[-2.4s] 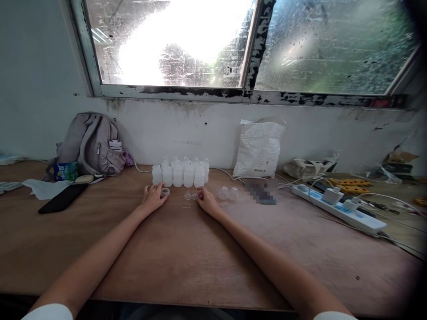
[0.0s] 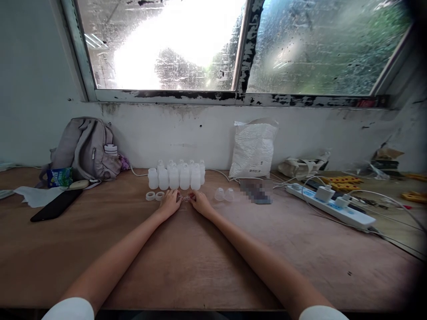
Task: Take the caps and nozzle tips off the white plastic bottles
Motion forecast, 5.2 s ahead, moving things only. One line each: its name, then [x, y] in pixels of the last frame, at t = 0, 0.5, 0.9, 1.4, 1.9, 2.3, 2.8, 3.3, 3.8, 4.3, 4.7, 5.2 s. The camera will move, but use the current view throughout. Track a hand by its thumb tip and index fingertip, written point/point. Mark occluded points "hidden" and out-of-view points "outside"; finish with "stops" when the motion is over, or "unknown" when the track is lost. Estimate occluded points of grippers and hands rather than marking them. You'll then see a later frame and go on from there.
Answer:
white plastic bottle: [173, 179] [173, 179] [174, 179] [184, 184] [189, 194] [187, 186] [186, 186] [191, 184] [198, 186] [197, 193] stops
clear dome cap: [173, 166] [174, 166] [174, 166] [181, 161] [184, 172] [181, 171] [175, 175] [172, 171] [170, 170] [190, 170] [211, 168] [211, 190]
white screw ring: [173, 171] [176, 170] [178, 169] [182, 168] [186, 179] [184, 179] [183, 180] [181, 180] [199, 181] stops
clear nozzle tip: hidden hidden hidden hidden hidden hidden hidden [177, 178] [184, 178] [191, 178] [198, 177] [199, 177]
left hand: [182, 197]/[180, 196] [179, 178]/[177, 174] [177, 165]/[173, 164] [181, 154]/[181, 158] [193, 162]/[191, 166] [188, 166]/[185, 169] [179, 166]/[177, 170] [171, 163]/[170, 167] [167, 160]/[168, 167] [191, 165]/[190, 165] [199, 174]/[196, 167] [201, 190]/[197, 178]
right hand: [190, 200]/[188, 196] [189, 197]/[189, 195] [191, 195]/[190, 195] [192, 180]/[185, 181] [185, 193]/[181, 195] [182, 196]/[184, 192] [183, 196]/[189, 190] [190, 193]/[195, 186] [192, 195]/[199, 184] [194, 177]/[195, 165] [209, 173]/[211, 162] [209, 195]/[210, 187]

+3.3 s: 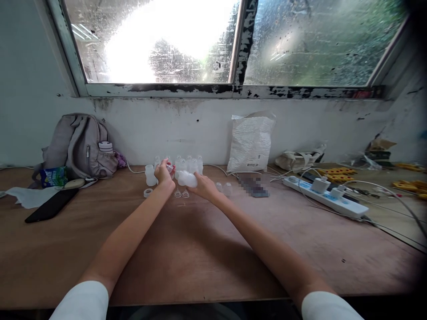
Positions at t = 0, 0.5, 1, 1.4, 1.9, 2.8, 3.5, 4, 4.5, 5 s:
white plastic bottle: [189, 180] [196, 181] [195, 188] [195, 188] [196, 188] [199, 180] [192, 188] [181, 182] [176, 191] [175, 190]
clear dome cap: [169, 167] [167, 166] [187, 165] [208, 163] [209, 185] [207, 189] stops
white screw ring: [179, 176] [197, 176] [195, 178] [195, 178] [196, 178] [201, 173] [201, 176] [195, 168] [192, 186] [192, 183]
clear nozzle tip: [174, 174] [181, 174] [189, 173] [196, 173] [197, 173] hidden hidden [200, 162] [199, 185] [199, 181]
left hand: [167, 159]/[166, 163] [163, 156]/[164, 163] [188, 161]/[187, 160] [196, 170]/[193, 162] [199, 185]/[194, 173] [204, 188]/[200, 180] [198, 193]/[203, 191] [186, 185]/[192, 185] [184, 199]/[184, 198] [186, 188]/[186, 191]
right hand: [188, 189]/[193, 181] [190, 191]/[196, 180] [191, 172]/[192, 161] [206, 168]/[208, 157] [207, 190]/[208, 183] [199, 167]/[205, 171] [198, 164]/[206, 171] [202, 171]/[203, 169] [197, 177]/[200, 192] [199, 180]/[200, 182]

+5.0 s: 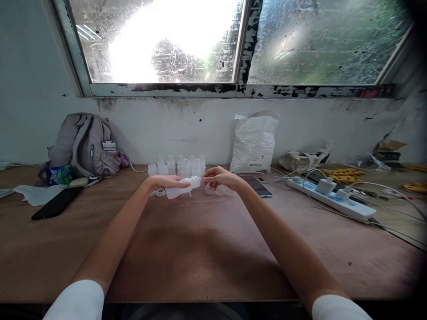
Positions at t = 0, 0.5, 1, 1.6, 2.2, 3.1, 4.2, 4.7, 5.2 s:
white plastic bottle: [178, 189] [177, 188] [170, 172] [174, 176] stops
white screw ring: [195, 182] [198, 177] [200, 178] [204, 183] [194, 189] [191, 202] [178, 196] [169, 198] [165, 196]
clear nozzle tip: [202, 180] [204, 175] [205, 177] [208, 180] [198, 190] [195, 202] [198, 195] stops
left hand: [189, 187]/[189, 191] [184, 187]/[183, 184] [180, 171]/[173, 161] [179, 171]/[173, 166] [193, 192]/[188, 181] [196, 210]/[195, 196] [180, 191]/[178, 184] [177, 199]/[176, 188] [170, 199]/[169, 191]
right hand: [202, 180]/[203, 182] [205, 176]/[206, 173] [205, 179]/[206, 176] [206, 182]/[207, 180] [198, 190]/[201, 189] [194, 205]/[195, 202] [200, 197]/[196, 192] stops

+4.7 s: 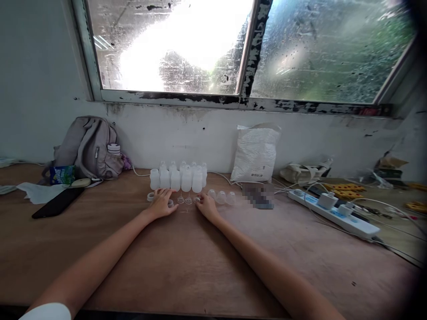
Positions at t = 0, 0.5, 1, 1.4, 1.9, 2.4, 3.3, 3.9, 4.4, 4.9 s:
left hand: [177, 205]/[177, 194] [171, 205]/[170, 197] [172, 201]/[175, 191] [172, 199]/[173, 192] [171, 201]/[172, 197] [171, 199]/[171, 194] [182, 207]/[182, 205] [191, 208]/[191, 205] stops

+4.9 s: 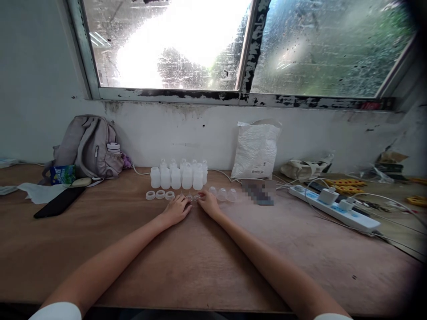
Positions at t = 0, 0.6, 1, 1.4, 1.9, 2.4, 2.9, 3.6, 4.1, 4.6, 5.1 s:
white plastic bottle: [187, 179] [187, 179] [187, 177] [197, 206] [205, 214] [206, 224] [202, 205] [203, 214] [201, 220] [203, 203] [208, 201]
clear dome cap: [187, 166] [187, 165] [187, 163] [195, 181] [197, 187] [199, 197] [195, 186] [198, 190] [195, 195] [194, 187] [209, 178]
left hand: [192, 206]/[191, 204] [191, 167]/[191, 162] [193, 165]/[190, 161] [202, 170]/[201, 174] [208, 184]/[202, 184] [207, 189]/[203, 187] [205, 182]/[203, 178] [205, 183]/[202, 183] [200, 183]/[200, 185] [200, 180]/[199, 181] [208, 190]/[210, 190]
right hand: [200, 199]/[198, 194] [203, 198]/[199, 193] [202, 191]/[200, 186] [197, 199]/[189, 195] [199, 216]/[198, 213] [205, 218]/[198, 225] [199, 214]/[202, 208] [194, 218]/[196, 213] [199, 212]/[194, 217] [201, 210]/[204, 204] [207, 195]/[200, 195]

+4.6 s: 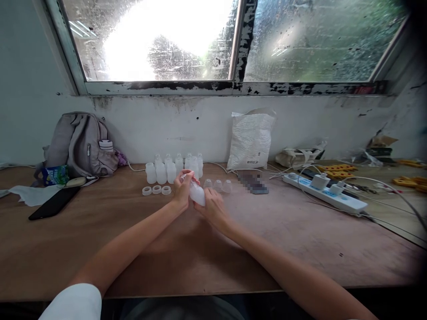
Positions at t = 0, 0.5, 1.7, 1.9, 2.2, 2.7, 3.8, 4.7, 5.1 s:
white plastic bottle: [198, 196] [204, 194] [193, 201] [190, 204] [186, 204] [185, 199] [208, 210] [210, 222] [204, 209]
clear dome cap: [188, 180] [204, 171] [211, 195] [210, 194] [209, 186] [210, 187] hidden hidden hidden
left hand: [194, 173]/[193, 174] [203, 183]/[205, 183] [206, 203]/[205, 195] [203, 199]/[203, 202] [194, 191]/[200, 203] [187, 185]/[197, 192] [217, 214]/[215, 208] [213, 222]/[220, 220] [214, 214]/[210, 207]
right hand: [197, 203]/[200, 197] [201, 188]/[196, 188] [210, 184]/[217, 196] [210, 183]/[217, 198] [212, 181]/[212, 184] [209, 194]/[210, 183] [207, 185]/[206, 188] [208, 195]/[207, 195] [205, 188]/[211, 192]

